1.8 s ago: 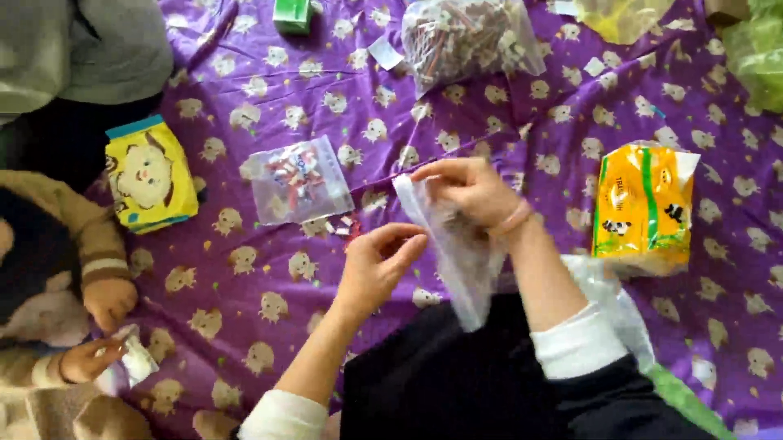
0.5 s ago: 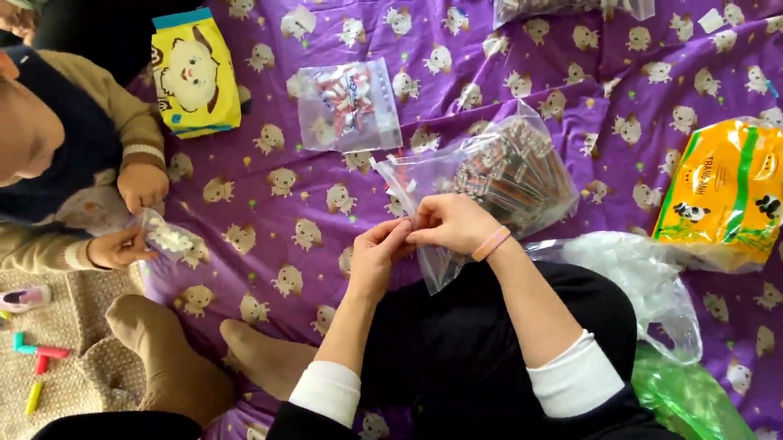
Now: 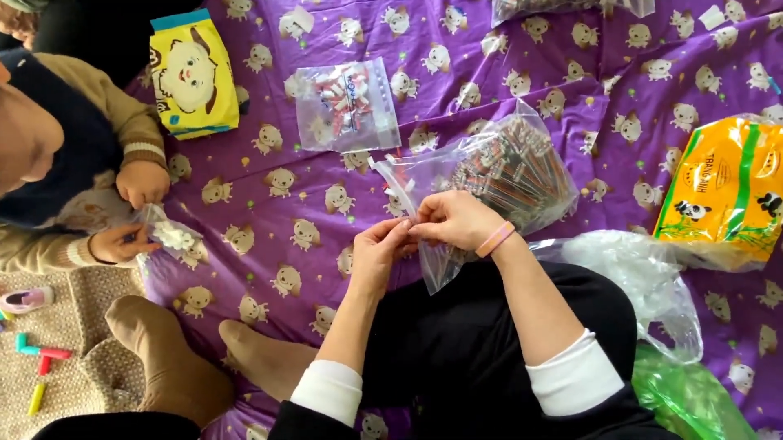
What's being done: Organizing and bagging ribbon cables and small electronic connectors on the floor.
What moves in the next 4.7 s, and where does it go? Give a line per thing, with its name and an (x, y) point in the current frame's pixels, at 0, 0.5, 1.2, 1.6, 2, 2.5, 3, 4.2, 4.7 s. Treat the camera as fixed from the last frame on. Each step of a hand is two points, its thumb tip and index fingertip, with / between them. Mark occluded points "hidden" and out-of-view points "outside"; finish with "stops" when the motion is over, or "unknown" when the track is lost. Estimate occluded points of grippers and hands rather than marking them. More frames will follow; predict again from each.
large clear zip bag: (480, 189) (481, 190) (480, 190) (481, 190) (479, 191) (481, 190) (470, 201) (487, 177) (503, 166)
bundle of multicolored ribbon cables: (508, 177) (511, 177) (510, 177) (511, 176) (509, 177) (507, 178) (494, 194) (507, 175) (529, 161)
left hand: (407, 224)/(409, 221) (410, 224)/(413, 221) (408, 223)/(412, 222) (407, 227)/(412, 225) (407, 224)/(412, 225) (411, 227)/(412, 231) (409, 222)/(375, 207) (470, 203)/(462, 192) (469, 204)/(463, 156)
right hand: (418, 234)/(422, 231) (423, 235)/(424, 234) (422, 236)/(426, 234) (415, 241)/(424, 231) (417, 241)/(424, 229) (413, 225)/(428, 234) (517, 123)/(526, 126) (544, 146)/(559, 138) (428, 203)/(444, 183)

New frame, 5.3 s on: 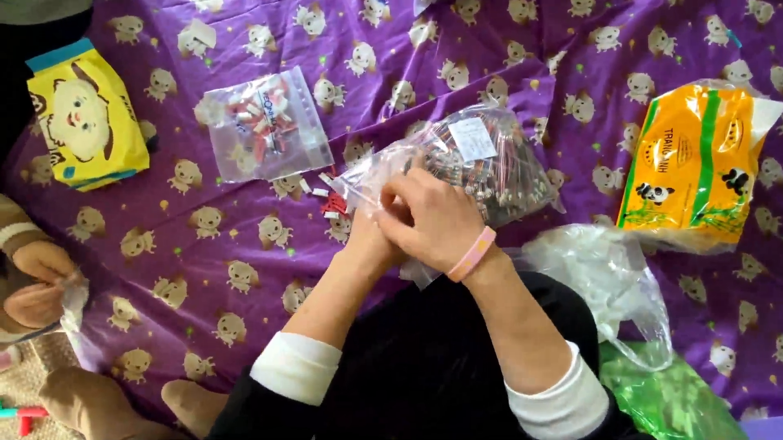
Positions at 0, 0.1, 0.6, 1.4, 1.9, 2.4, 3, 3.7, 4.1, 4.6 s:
large clear zip bag: (450, 177) (451, 177) (450, 178) (451, 210) (457, 208) (459, 203) (496, 166) (550, 146) (552, 96) (608, 33)
bundle of multicolored ribbon cables: (483, 169) (484, 169) (483, 161) (472, 204) (476, 209) (475, 209) (455, 202) (463, 198) (462, 181) (469, 168)
white paper label: (472, 138) (472, 141) (462, 142) (463, 165) (473, 179) (475, 201) (405, 176) (440, 182) (446, 164) (474, 142)
left hand: (419, 223)/(400, 179) (420, 218)/(401, 179) (422, 195)/(411, 181) (440, 187)/(433, 192) (444, 212)/(440, 215) (482, 247)/(462, 216) (397, 214)/(401, 207) (421, 212)/(411, 199) (426, 196)/(390, 172) (434, 209)/(384, 160)
right hand: (378, 220)/(389, 206) (379, 214)/(392, 201) (387, 205)/(386, 200) (486, 129)/(494, 145) (521, 114)/(519, 121) (525, 111)/(518, 121) (600, 52)/(598, 81) (623, 109)/(636, 129) outside/(695, 8) outside

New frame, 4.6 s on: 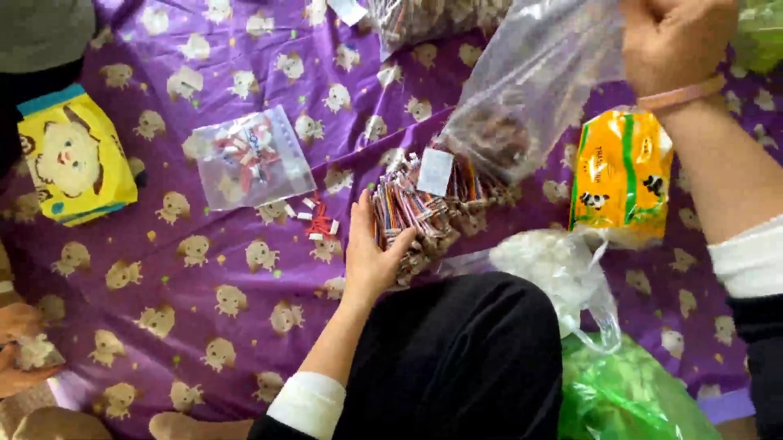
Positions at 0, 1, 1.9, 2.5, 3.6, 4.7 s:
large clear zip bag: (538, 86) (485, 87) (222, 83) (224, 92) (597, 49) (597, 49)
bundle of multicolored ribbon cables: (440, 202) (459, 185) stops
white paper label: (434, 171) (434, 171) (434, 171) (434, 171) (436, 160) (371, 49)
white plastic bag: (557, 269) (557, 269) (557, 269) (576, 266) (585, 268) (585, 268)
left hand: (412, 234)/(365, 194) (424, 198)/(366, 149) (217, 163)/(245, 155) (219, 156)/(245, 147) (446, 164)/(449, 135) (315, 212)/(310, 187)
right hand: (604, 4)/(613, 18) (472, 28)/(466, 29) (553, 315)/(603, 249) (599, 296)/(598, 252) (654, 318)/(678, 287) (590, 183)/(587, 151)

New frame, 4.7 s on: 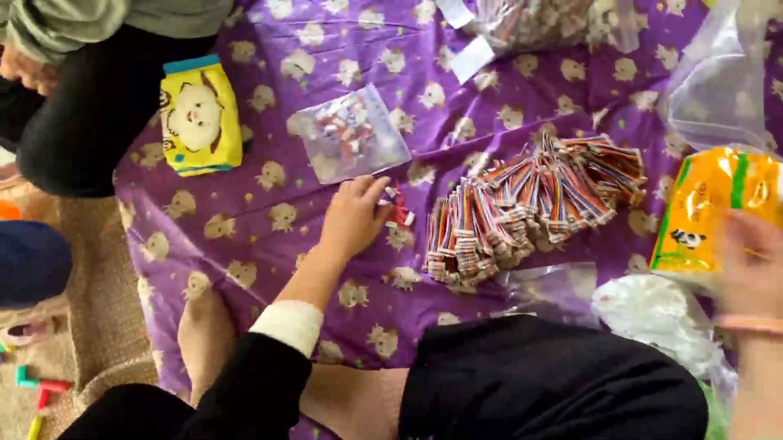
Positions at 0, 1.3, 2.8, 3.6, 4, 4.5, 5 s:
small clear zip bag: (351, 134) (364, 221) (373, 166) (376, 170) (369, 183) (356, 189) (335, 178)
bunch of red and white connectors: (346, 127) (360, 218) (384, 212) (386, 211) (380, 215) (370, 237) (370, 237)
left hand: (385, 206)/(386, 182) (370, 269)/(334, 217) (353, 230)/(351, 217) (329, 203)/(319, 181) (331, 205)/(332, 199) (340, 216)/(336, 213) (327, 204)/(322, 203)
right hand: (675, 229)/(678, 195) (409, 225)/(397, 204) (417, 200)/(414, 194) (415, 191)/(419, 191) (415, 191)/(419, 154) (407, 205)/(407, 160) (403, 212)/(403, 166)

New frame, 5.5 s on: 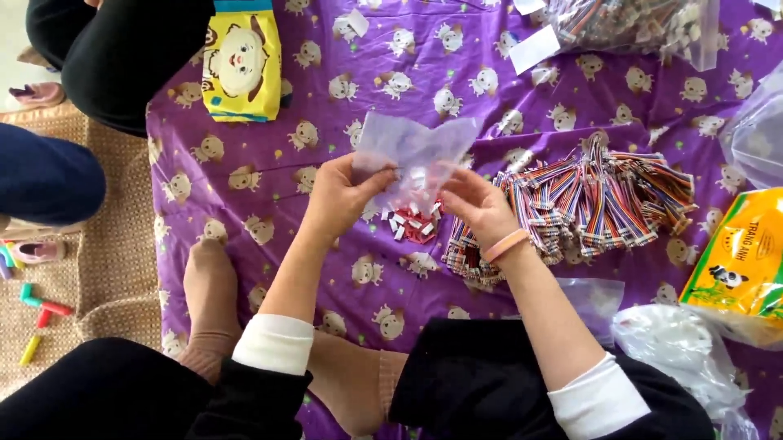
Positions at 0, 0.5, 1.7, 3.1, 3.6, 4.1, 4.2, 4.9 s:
small clear zip bag: (414, 156) (429, 133) (457, 69) stops
small white connector: hidden hidden hidden (463, 192) (465, 186) (528, 194) (525, 197) (562, 203)
left hand: (393, 177)/(389, 166) (397, 151)/(398, 140) (436, 249)/(412, 180) (417, 192)/(426, 175) (410, 192)/(408, 177) (444, 214)/(450, 193) (458, 201)/(468, 184) (473, 234)/(470, 229)
right hand: (441, 194)/(442, 163) (461, 185)/(457, 176) (439, 233)/(462, 182) (472, 205)/(468, 189) (474, 200)/(468, 193) (533, 172)/(518, 166) (532, 169)/(515, 164) (562, 165)/(543, 175)

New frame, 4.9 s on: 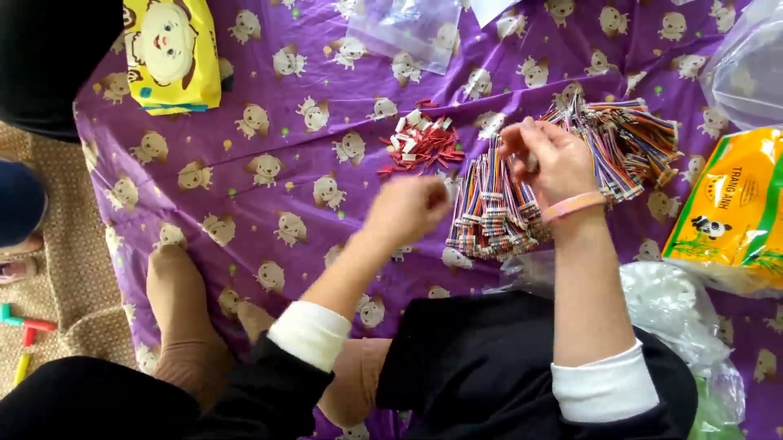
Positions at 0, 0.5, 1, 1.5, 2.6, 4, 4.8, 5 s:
single ribbon cable: hidden (490, 182) (462, 172) (428, 177) (401, 217) (415, 218) (410, 232) (412, 232)
small white connector: (531, 161) hidden hidden hidden (428, 184) (416, 207) (400, 222) (401, 224)
left hand: (445, 205)/(442, 200) (490, 201)/(472, 200) (455, 177)/(449, 177) (424, 200)/(431, 191) (407, 192)/(416, 185) (418, 220)/(425, 228) (403, 238)/(408, 247) (403, 240)/(410, 246)
right hand: (527, 120)/(508, 133) (527, 189)/(520, 210) (470, 185)/(461, 197) (424, 215)/(423, 219) (434, 199)/(423, 201) (424, 190)/(419, 197) (421, 223)/(413, 208) (423, 228)/(414, 215)

